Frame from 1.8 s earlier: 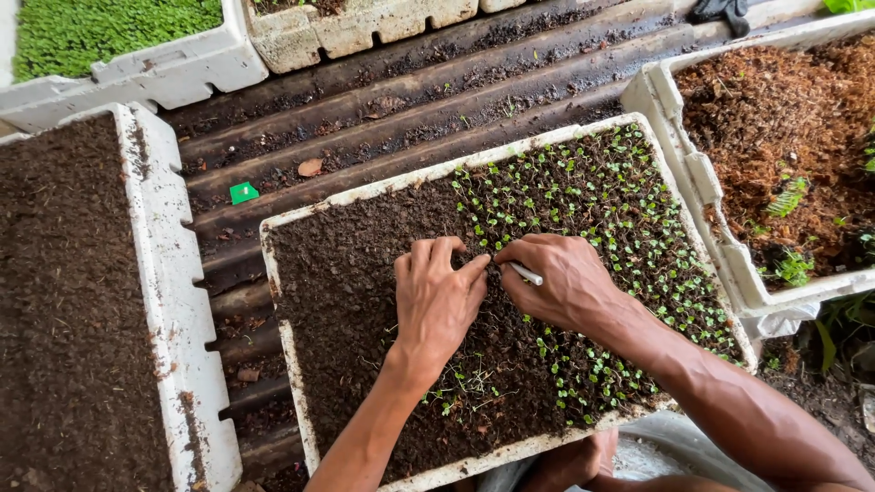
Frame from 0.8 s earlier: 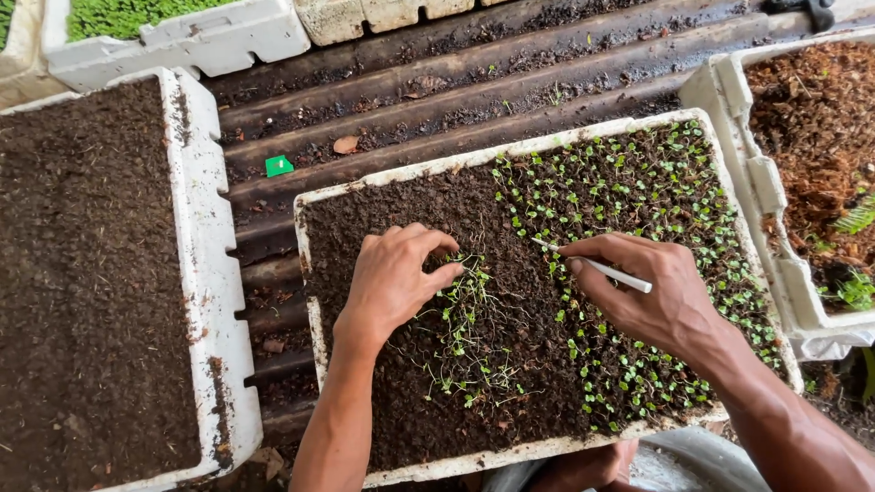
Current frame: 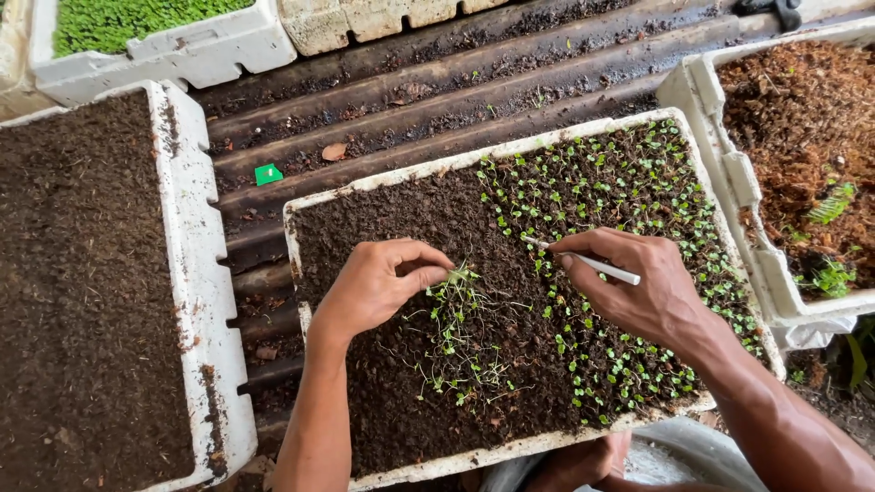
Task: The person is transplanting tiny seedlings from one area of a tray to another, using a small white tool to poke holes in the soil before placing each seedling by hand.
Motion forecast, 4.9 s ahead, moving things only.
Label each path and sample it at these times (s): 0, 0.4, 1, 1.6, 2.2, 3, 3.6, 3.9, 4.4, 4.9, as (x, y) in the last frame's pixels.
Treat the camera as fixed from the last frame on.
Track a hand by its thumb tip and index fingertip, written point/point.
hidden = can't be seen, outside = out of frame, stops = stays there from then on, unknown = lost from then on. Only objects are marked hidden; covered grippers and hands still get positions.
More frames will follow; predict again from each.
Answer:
thin white dibber tool: (584, 260) (563, 244) (572, 239) (529, 235) (525, 238) (558, 300) (553, 293) (547, 294) (581, 286) (581, 280)
left hand: (447, 273)/(452, 270) (429, 258)/(443, 246) (522, 311)/(524, 303) (454, 255)/(468, 247) (470, 254)/(472, 254) (499, 259)/(500, 254) (490, 259)/(489, 255) (504, 280)/(508, 271) (469, 250)/(478, 242) (418, 269)/(425, 251)
right hand: (566, 256)/(552, 252) (546, 253)/(540, 248) (550, 247)/(548, 246) (517, 247)/(524, 248) (516, 249)/(518, 248) (544, 298)/(534, 283) (535, 285)/(527, 278) (531, 285)/(527, 283) (563, 282)/(548, 278) (560, 281)/(545, 268)

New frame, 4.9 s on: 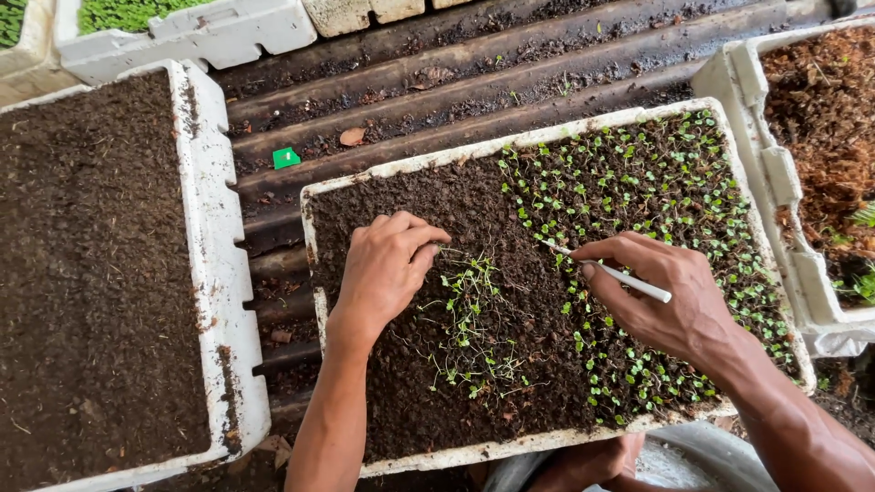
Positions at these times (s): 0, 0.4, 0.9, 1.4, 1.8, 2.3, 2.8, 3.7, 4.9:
thin white dibber tool: (608, 272) (606, 270) (602, 251) (551, 243) (578, 243) (599, 308) (593, 306) (625, 304) (617, 295)
tiny green seedling: hidden hidden (493, 255) (509, 250) (526, 256) hidden hidden hidden hidden
left hand: (437, 255)/(445, 237) (446, 254)/(443, 237) (492, 258)/(493, 257) (499, 254)/(498, 252) (515, 260)/(511, 258) (525, 268)/(525, 264) (524, 259)/(524, 242) (463, 239)/(474, 233) (419, 246)/(425, 224)
right hand: (586, 272)/(570, 258) (582, 280)/(569, 253) (580, 257)/(575, 251) (542, 251)/(547, 247) (558, 255)/(554, 253) (585, 310)/(575, 297) (572, 301)/(563, 292) (596, 296)/(580, 295) (594, 298)/(580, 281)

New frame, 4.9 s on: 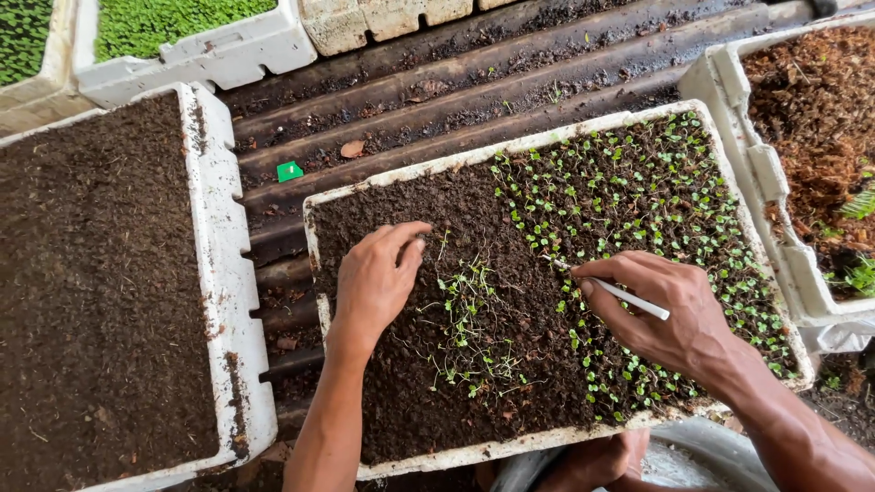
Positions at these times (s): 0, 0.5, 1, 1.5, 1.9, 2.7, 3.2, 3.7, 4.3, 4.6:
thin white dibber tool: (608, 288) (605, 287) (612, 272) (589, 264) (569, 263) (592, 260) (588, 297) (587, 289) stops
tiny green seedling: (442, 245) (441, 229) (450, 248) (426, 252) (479, 251) (514, 252) stops
left hand: (419, 249)/(425, 229) (436, 249)/(444, 220) (439, 253)/(444, 243) (416, 258)/(417, 256) (469, 258)/(469, 258) (504, 260)/(500, 257) stops
right hand: (587, 293)/(573, 276) (583, 291)/(569, 275) (590, 275)/(579, 261) (570, 270)/(563, 264) (555, 268)/(552, 264) (573, 268)/(566, 265) (569, 295)/(559, 289) (567, 289)/(557, 282) stops

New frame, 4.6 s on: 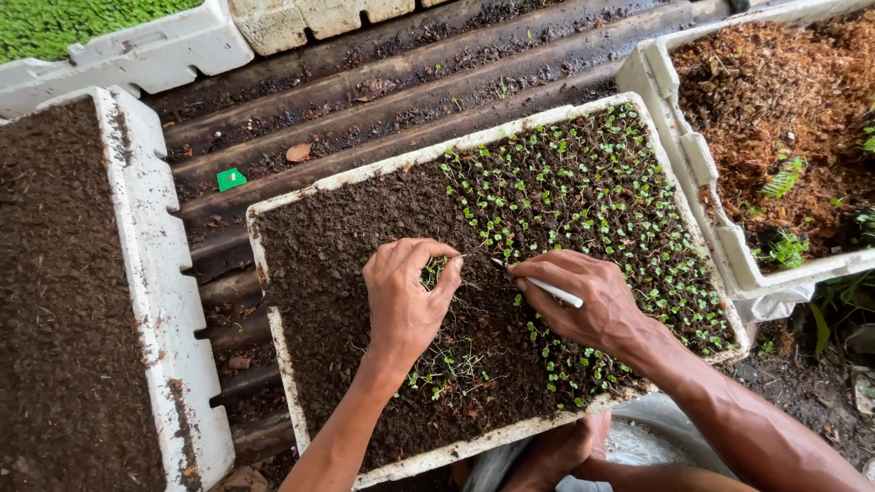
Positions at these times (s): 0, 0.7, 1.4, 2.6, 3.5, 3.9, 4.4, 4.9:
thin white dibber tool: (539, 283) (511, 272) (538, 305) (542, 302) (549, 270) (526, 273) (513, 269) (572, 284)
left hand: (456, 261)/(453, 260) (462, 270)/(460, 268) (482, 270)/(481, 267) (460, 270)/(466, 257) (417, 249)/(419, 246) (432, 263)/(440, 254) (449, 275)/(456, 266) (486, 289)/(491, 277)
right hand: (521, 281)/(509, 278) (498, 273)/(495, 268) (525, 308)/(512, 298) (524, 300)/(511, 298) (534, 277)/(524, 270) (511, 276)/(505, 271) (501, 273)/(504, 271) (548, 292)/(540, 284)

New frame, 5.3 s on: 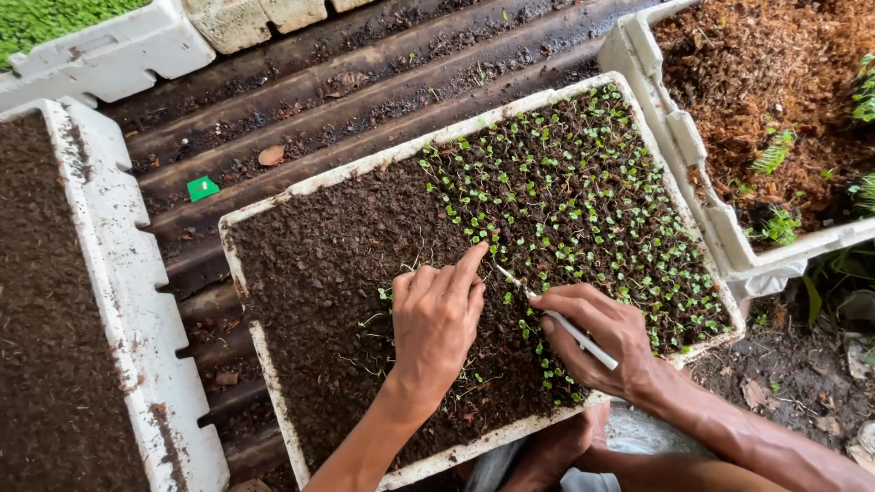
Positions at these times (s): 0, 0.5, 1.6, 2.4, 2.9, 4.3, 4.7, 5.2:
thin white dibber tool: (558, 317) (541, 322) (566, 311) (555, 315) (553, 313) (538, 284) (550, 334) (542, 338)
left hand: (475, 286)/(482, 248) (484, 281)/(494, 245) (411, 266)/(411, 247) (399, 283)/(399, 269) (405, 304)/(409, 278) (468, 297)/(474, 268) (480, 293)/(490, 264) (482, 291)/(484, 268)
right hand: (548, 324)/(531, 308) (525, 324)/(510, 313) (548, 319)/(529, 303) (536, 318)/(523, 308) (531, 313)/(515, 304) (519, 294)/(512, 289) (535, 339)/(519, 325) (521, 333)/(512, 326)

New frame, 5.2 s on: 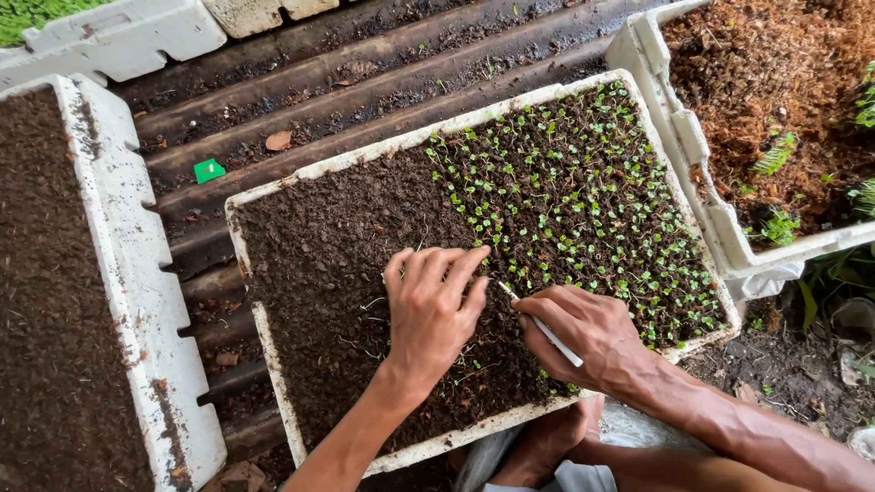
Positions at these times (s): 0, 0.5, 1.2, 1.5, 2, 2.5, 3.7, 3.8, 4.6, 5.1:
thin white dibber tool: (541, 325) (539, 313) (640, 394) (644, 348) (757, 282) (772, 296) (723, 377) (715, 375) (669, 383) (574, 320)
tiny green seedling: hidden hidden hidden hidden hidden hidden hidden (401, 254) (440, 301) (457, 286)
left hand: (483, 279)/(486, 256) (486, 306)/(484, 277) (548, 382)/(558, 342) (547, 335)/(553, 320) (456, 236)/(444, 247) (418, 248)/(410, 241) (405, 239)/(401, 236) (400, 254)/(398, 239) (427, 312)/(430, 311) (446, 313)/(443, 296)
right hand: (521, 320)/(512, 313) (518, 307)/(509, 301) (613, 384)/(613, 380) (622, 343)/(613, 340) (755, 270)/(735, 268) (778, 292)/(765, 282) (703, 379)/(689, 378) (700, 380)/(685, 373) (650, 391)/(640, 381) (561, 323)/(558, 313)

